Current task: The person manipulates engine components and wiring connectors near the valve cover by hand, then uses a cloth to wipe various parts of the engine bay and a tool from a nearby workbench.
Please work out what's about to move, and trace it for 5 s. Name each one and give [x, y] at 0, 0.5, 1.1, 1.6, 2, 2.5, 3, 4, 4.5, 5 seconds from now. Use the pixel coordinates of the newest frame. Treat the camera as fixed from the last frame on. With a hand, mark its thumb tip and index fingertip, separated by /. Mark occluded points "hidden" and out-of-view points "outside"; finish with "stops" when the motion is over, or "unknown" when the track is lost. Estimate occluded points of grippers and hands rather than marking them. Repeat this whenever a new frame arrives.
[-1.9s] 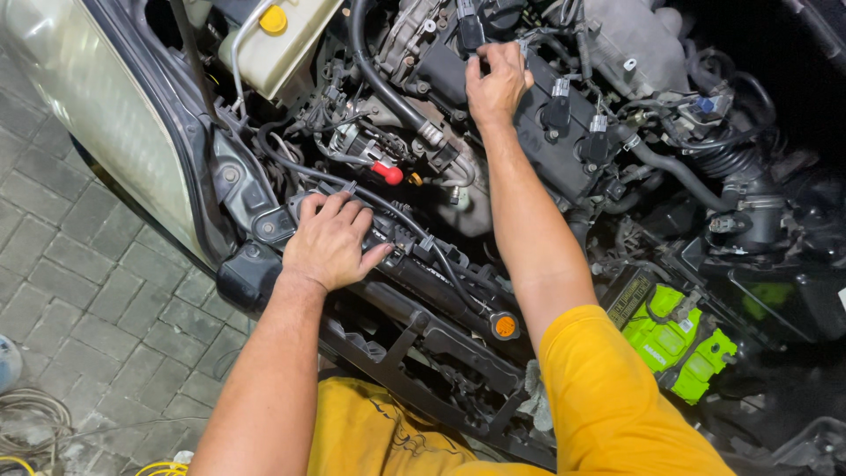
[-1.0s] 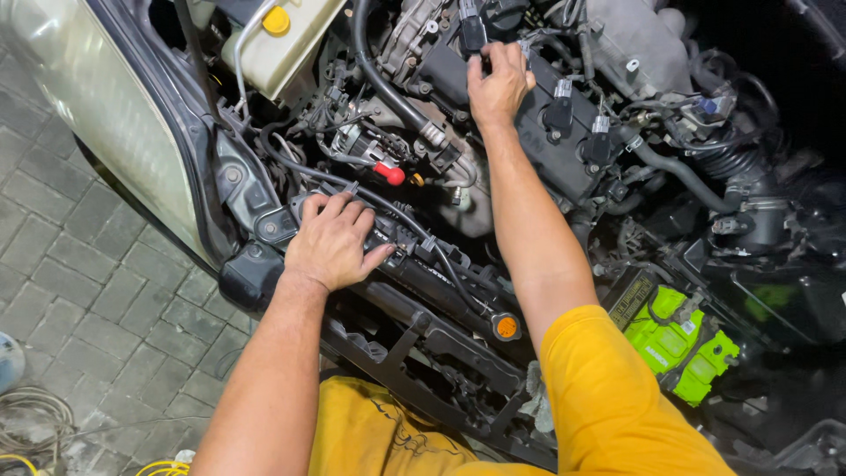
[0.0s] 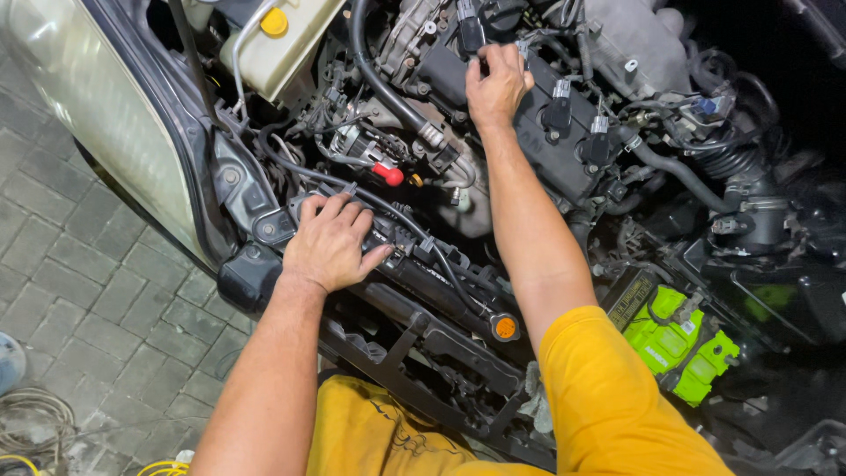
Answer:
grey cloth rag: [538, 399] [538, 399] [538, 399] [538, 399] [538, 399] [538, 399] [538, 399] outside outside outside
left hand: [391, 250]/[363, 220] [392, 249]/[362, 222] [392, 249]/[363, 222] [393, 250]/[364, 221] [393, 249]/[365, 219] [392, 251]/[367, 220] [390, 247]/[365, 225] [461, 314]/[465, 274] outside outside
right hand: [473, 61]/[478, 57] [474, 60]/[479, 59] [474, 59]/[479, 64] [473, 59]/[480, 63] [474, 56]/[482, 64] [474, 60]/[478, 61] [455, 111]/[487, 80] outside outside outside

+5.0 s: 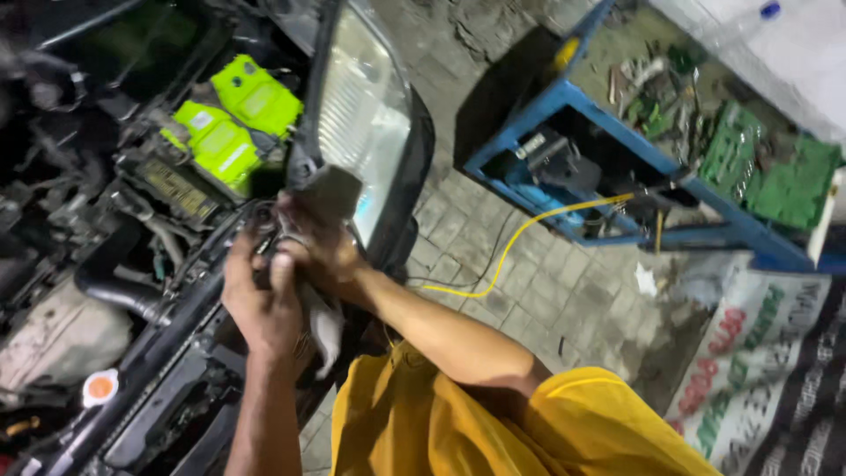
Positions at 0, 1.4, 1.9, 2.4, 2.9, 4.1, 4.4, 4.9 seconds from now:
grey cloth rag: [315, 284] [291, 253] stops
small silver wrench: hidden hidden [616, 78] [643, 53] [479, 67] outside outside outside
left hand: [286, 254]/[259, 225] [412, 168]/[394, 156] [435, 174]/[427, 161] [430, 197]/[420, 191] [328, 325]/[315, 315] outside stops
right hand: [273, 242]/[276, 217] [612, 102]/[611, 99] [607, 91]/[616, 90] [630, 53]/[634, 45] [486, 91]/[481, 65] outside/[15, 249] outside outside

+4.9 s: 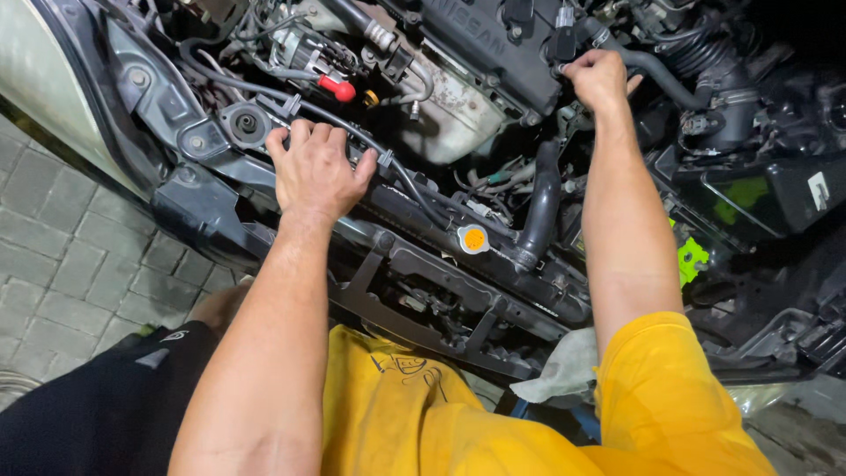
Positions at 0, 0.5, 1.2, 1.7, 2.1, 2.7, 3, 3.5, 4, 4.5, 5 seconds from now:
small silver wrench: [566, 70] [563, 69] [561, 76] [561, 78] [561, 76] [565, 68] [563, 68] [562, 69] [574, 53] [525, 32] [522, 38]
right hand: [562, 66]/[568, 73] [564, 67]/[572, 75] [563, 67]/[572, 70] [564, 69]/[572, 71] [566, 70]/[573, 72] [560, 65]/[568, 72] [561, 66]/[568, 73] [560, 66]/[571, 72] [568, 55]/[578, 63] [522, 28]/[532, 36] [518, 33]/[525, 42]

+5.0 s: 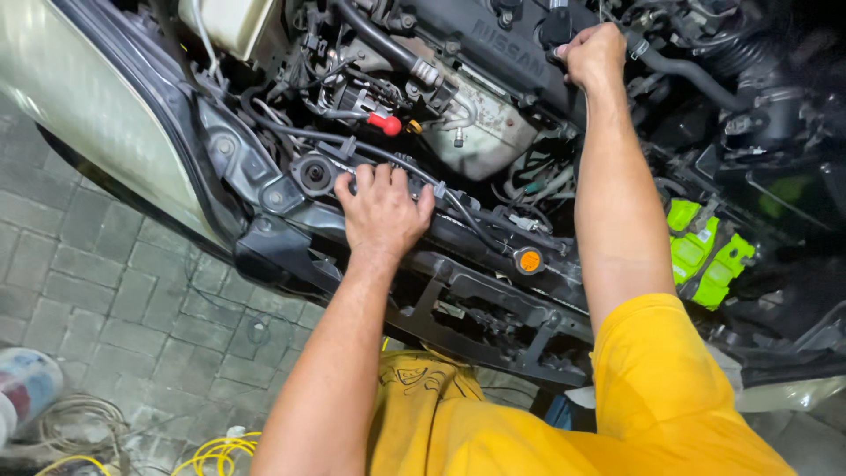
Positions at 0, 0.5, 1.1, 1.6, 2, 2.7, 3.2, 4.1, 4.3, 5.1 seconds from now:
small silver wrench: [560, 54] [550, 87] [560, 58] [559, 59] [556, 61] [566, 52] [559, 57] [557, 56] [530, 28] [510, 50]
right hand: [555, 49]/[564, 59] [557, 54]/[559, 62] [557, 55]/[565, 64] [558, 55]/[571, 55] [559, 57]/[573, 57] [560, 56]/[559, 67] [557, 54]/[562, 58] [559, 49]/[559, 60] [529, 26]/[534, 34] [508, 15]/[506, 27]

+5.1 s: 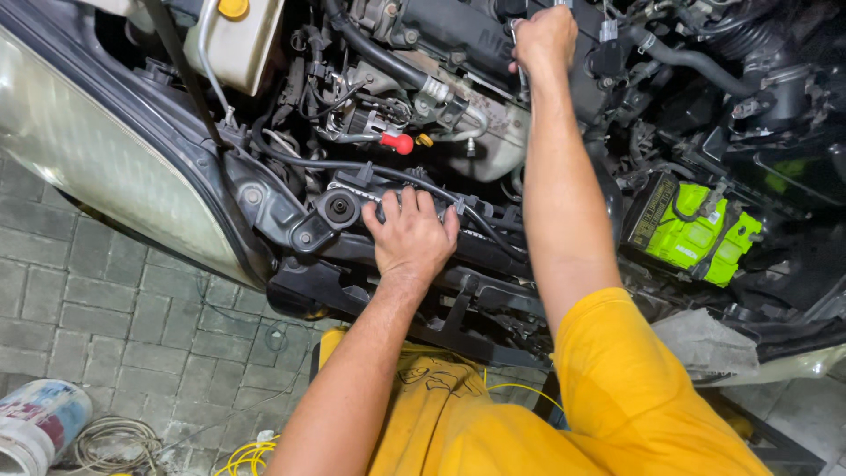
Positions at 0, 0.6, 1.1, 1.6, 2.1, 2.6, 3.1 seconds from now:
small silver wrench: [520, 57] [519, 32] [516, 27] [505, 60] [517, 26] [515, 27] [514, 47]
right hand: [516, 22]/[515, 35] [517, 24]/[522, 43] [517, 24]/[524, 29] [518, 25]/[505, 41] [514, 25]/[528, 33] [523, 23]/[539, 18] [516, 24]/[524, 32]

